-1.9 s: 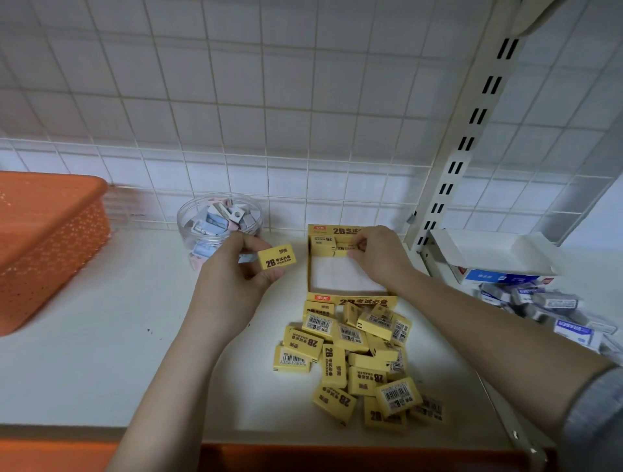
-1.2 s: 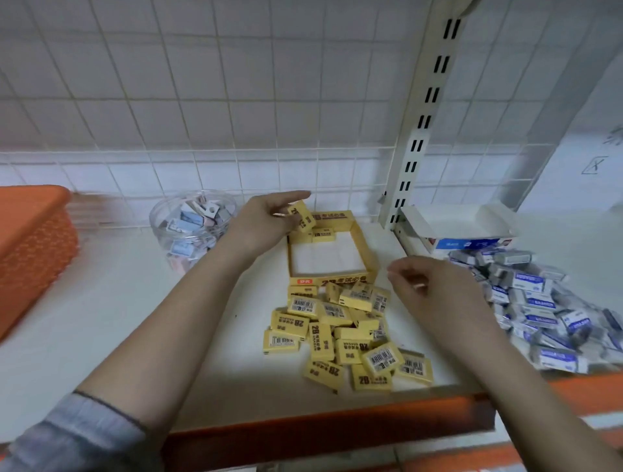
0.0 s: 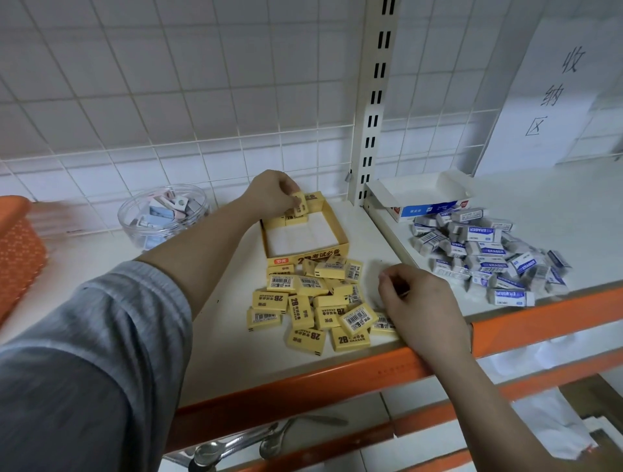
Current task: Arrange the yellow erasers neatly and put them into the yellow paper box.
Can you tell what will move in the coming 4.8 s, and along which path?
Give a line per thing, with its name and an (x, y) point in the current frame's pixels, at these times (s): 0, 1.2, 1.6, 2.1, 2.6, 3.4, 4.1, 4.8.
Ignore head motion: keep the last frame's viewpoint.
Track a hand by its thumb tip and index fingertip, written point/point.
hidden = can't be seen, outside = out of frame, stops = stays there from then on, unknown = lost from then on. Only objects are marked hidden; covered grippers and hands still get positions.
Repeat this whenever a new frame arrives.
yellow 2B eraser: hidden (273, 211) (264, 206) (241, 228) (209, 243) (275, 211) stops
left hand: (298, 197)/(297, 190) (274, 220)/(269, 202) (268, 217)/(261, 202) (244, 240)/(238, 209) (208, 241)/(203, 211) (279, 207)/(277, 200) (273, 212)/(271, 198) (260, 214)/(273, 208)
right hand: (385, 276)/(378, 286) (383, 279)/(377, 291) (379, 268)/(372, 276) (295, 220)/(289, 201) (294, 211)/(289, 202) (380, 286)/(372, 289) (381, 289)/(376, 295) (379, 290)/(375, 293)

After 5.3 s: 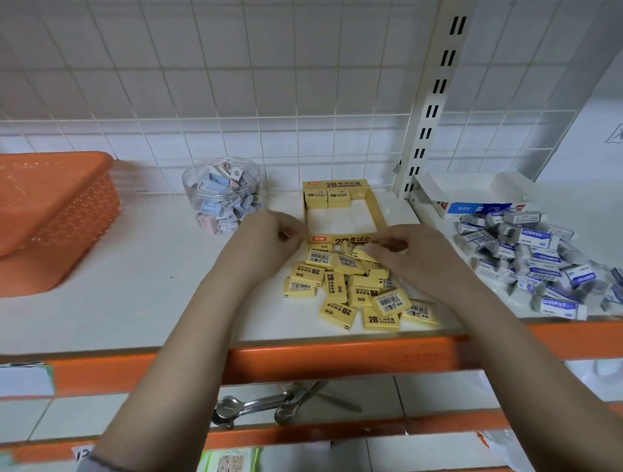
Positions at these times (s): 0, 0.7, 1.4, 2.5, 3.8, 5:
yellow 2B eraser: (365, 253) (382, 227) (361, 208) (358, 195) hidden (360, 202)
yellow 2B eraser: (308, 274) (297, 270) (297, 241) (292, 222) (363, 189) (358, 190)
left hand: (300, 233)/(310, 234) (310, 282)/(311, 256) (301, 243)/(302, 214) (287, 216)/(295, 201) (370, 190)/(365, 180) (350, 193)/(351, 189)
right hand: (363, 245)/(365, 241) (373, 232)/(366, 213) (362, 214)/(363, 204) (362, 196)/(358, 184) (420, 277)/(413, 279) (422, 280)/(415, 285)

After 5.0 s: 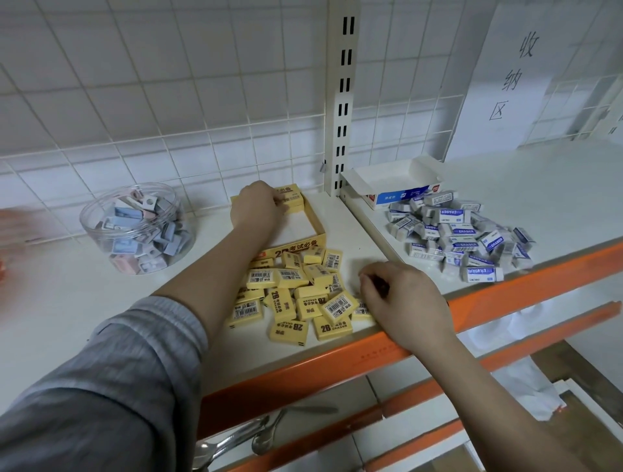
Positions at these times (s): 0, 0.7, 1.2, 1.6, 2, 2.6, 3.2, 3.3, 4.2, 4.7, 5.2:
yellow 2B eraser: (317, 273) (317, 273) (318, 272) (284, 211) (257, 211) (252, 208) (252, 220) (253, 220) (255, 211) (249, 220) (247, 222)
yellow 2B eraser: (244, 311) (247, 312) (242, 320) (228, 305) (197, 298) (191, 279) (196, 280) (196, 279) (195, 267) (181, 273) (200, 236)
left hand: (282, 201)/(282, 196) (253, 294)/(245, 279) (253, 320)/(244, 295) (219, 293)/(229, 301) (188, 292)/(198, 278) (186, 270)/(196, 260) (196, 272)/(199, 261) (195, 272)/(199, 260) (202, 277)/(196, 249) (189, 286)/(181, 257) (201, 244)/(200, 231)
right hand: (364, 276)/(360, 281) (336, 263)/(326, 267) (311, 272)/(307, 256) (288, 191)/(281, 209) (258, 209)/(260, 211) (246, 213)/(240, 208) (245, 239)/(236, 209) (242, 233)/(231, 210) (248, 222)/(247, 206) (247, 224)/(246, 210) (262, 213)/(258, 218)

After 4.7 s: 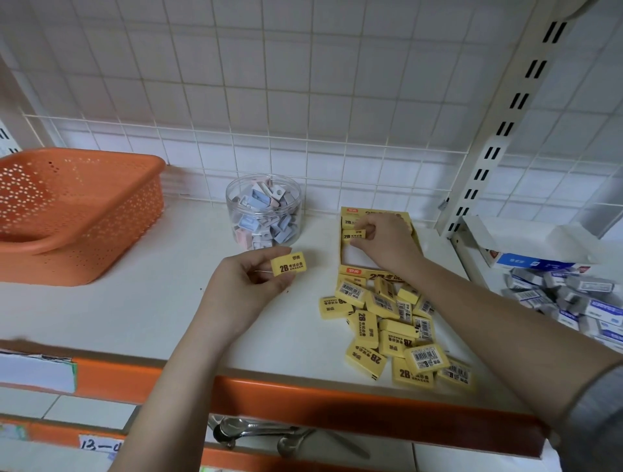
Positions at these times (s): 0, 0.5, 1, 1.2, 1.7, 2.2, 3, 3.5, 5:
yellow 2B eraser: (288, 264) (311, 235) (355, 231) (360, 233) (358, 236) stops
yellow 2B eraser: (426, 358) (426, 358) (426, 358) (426, 358) (426, 358) (427, 358) (395, 218) (377, 222) (377, 232)
yellow 2B eraser: (351, 292) (351, 292) (351, 292) (351, 292) (351, 292) (350, 293) (331, 267) (319, 258) (323, 251)
left hand: (291, 277)/(293, 250) (309, 243)/(312, 231) (358, 231)/(354, 217) (359, 234)/(354, 222) (360, 230)/(360, 226) (353, 303)/(363, 279) (319, 249)/(320, 271) (311, 246)/(320, 251) (321, 259)/(332, 237)
right hand: (351, 237)/(353, 224) (369, 231)/(363, 236) (447, 325)/(438, 326) (446, 336)/(436, 340) (440, 330)/(433, 338) (426, 365)/(419, 337) (395, 197)/(400, 228) (381, 224)/(379, 223) (381, 238)/(380, 228)

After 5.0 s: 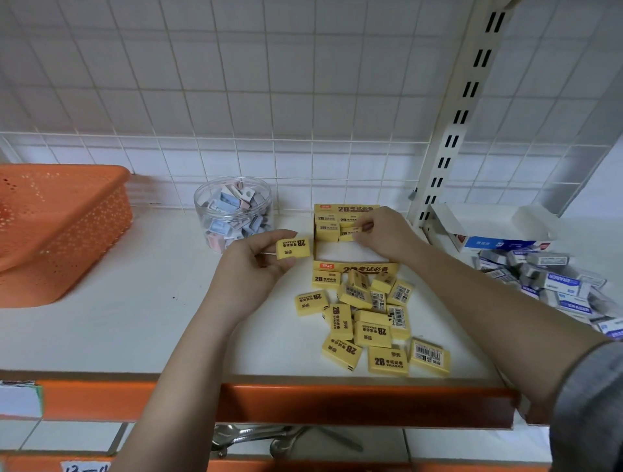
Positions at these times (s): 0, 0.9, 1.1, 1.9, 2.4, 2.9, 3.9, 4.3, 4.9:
yellow 2B eraser: (293, 248) (352, 220) (353, 226) stops
yellow 2B eraser: (311, 302) (311, 302) (311, 302) (311, 302) (311, 302) (311, 301) (307, 276) (310, 274) (302, 269)
yellow 2B eraser: (383, 283) (383, 283) (383, 283) (383, 283) (383, 283) (380, 284) (376, 220) (381, 225) (371, 234)
left hand: (293, 257)/(301, 233) (358, 216)/(360, 208) (363, 220)/(366, 211) (355, 235)/(355, 219) (330, 238)/(332, 234) (314, 308)/(311, 282) (311, 280)/(308, 255) (313, 279)/(311, 254) (301, 275)/(303, 253)
right hand: (354, 231)/(353, 222) (396, 270)/(391, 264) (411, 295)/(404, 293) (402, 309)/(392, 300) (400, 292)/(393, 288) (383, 303)/(356, 279) (372, 230)/(363, 209) (376, 234)/(374, 218) (381, 231)/(374, 231)

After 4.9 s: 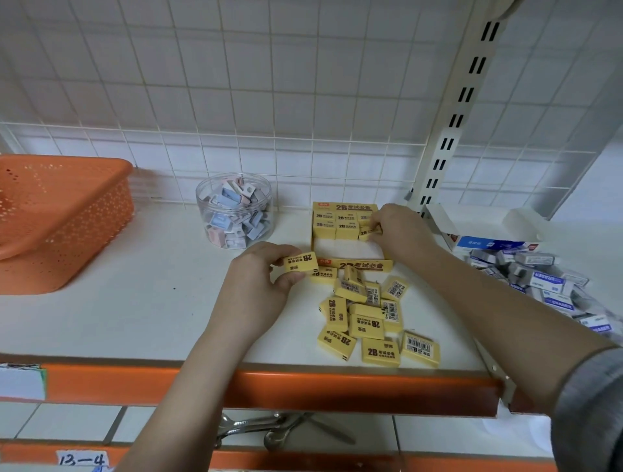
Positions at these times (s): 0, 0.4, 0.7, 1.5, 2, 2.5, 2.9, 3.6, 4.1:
yellow 2B eraser: (301, 263) (312, 240) (341, 207) (373, 223) (372, 228) stops
yellow 2B eraser: (421, 347) (421, 347) (421, 347) (415, 343) (420, 345) (420, 343) (426, 322) (429, 300) (399, 253)
yellow 2B eraser: (323, 274) (323, 274) (323, 274) (323, 274) (323, 274) (323, 274) (323, 274) (325, 276) (298, 278)
left hand: (299, 269)/(302, 247) (311, 244)/(312, 226) (348, 210)/(353, 200) (380, 217)/(388, 211) (389, 225)/(388, 222) (366, 232)/(376, 225) (358, 224)/(362, 225) (330, 280)/(326, 268) (303, 282)/(305, 270)
right hand: (377, 229)/(370, 229) (380, 229)/(372, 235) (415, 252)/(405, 254) (403, 339)/(404, 330) (405, 353)/(407, 330) (404, 349)/(405, 327) (409, 327)/(412, 301) (412, 305)/(417, 280) (384, 257)/(391, 225)

